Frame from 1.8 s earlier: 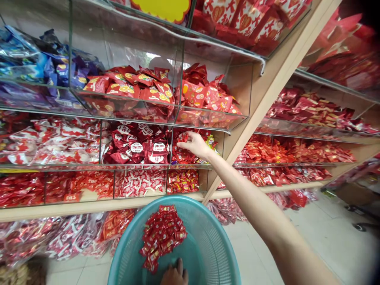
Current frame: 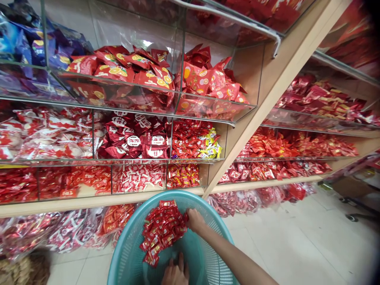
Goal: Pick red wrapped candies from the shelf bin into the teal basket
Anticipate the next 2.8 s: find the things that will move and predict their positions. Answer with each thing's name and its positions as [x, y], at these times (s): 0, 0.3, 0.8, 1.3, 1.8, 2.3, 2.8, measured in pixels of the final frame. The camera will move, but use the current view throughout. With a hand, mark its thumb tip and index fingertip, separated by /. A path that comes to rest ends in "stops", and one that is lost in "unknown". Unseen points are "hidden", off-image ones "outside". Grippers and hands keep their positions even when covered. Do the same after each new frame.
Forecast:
handful of red wrapped candies: [185, 217] [185, 215] [184, 208] [184, 209] [188, 209] [184, 208] hidden
right hand: [190, 222]/[186, 216] [188, 221]/[186, 217] [186, 215]/[183, 205] [185, 217]/[183, 207] [187, 213]/[186, 209] [186, 215]/[182, 208] unknown

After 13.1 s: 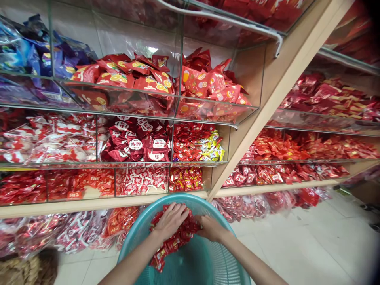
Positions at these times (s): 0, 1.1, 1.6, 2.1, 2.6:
pile of red wrapped candies: [174, 236] [168, 232] [167, 232] [171, 225] [171, 226]
left hand: [180, 217]/[189, 211] [145, 216]/[151, 209] [153, 235]/[157, 233] [161, 247]/[165, 250] [158, 250]/[163, 240]
right hand: [199, 231]/[193, 224] [163, 248]/[163, 246] [173, 242]/[171, 240] [179, 243]/[176, 239] [173, 239]/[173, 237]

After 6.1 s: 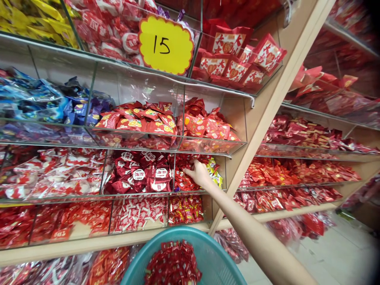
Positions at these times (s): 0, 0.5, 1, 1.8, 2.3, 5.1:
right hand: [185, 169]/[189, 164] [188, 169]/[189, 162] [194, 164]/[197, 160] outside/[165, 284] [184, 275]/[178, 262] [189, 168]/[184, 165]

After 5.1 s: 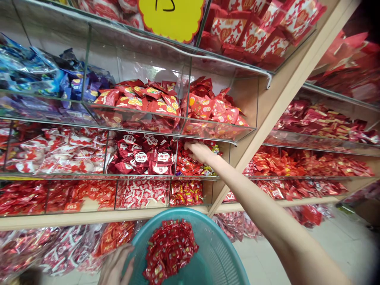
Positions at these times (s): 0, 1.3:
right hand: [191, 154]/[186, 151] [195, 220]/[190, 216]

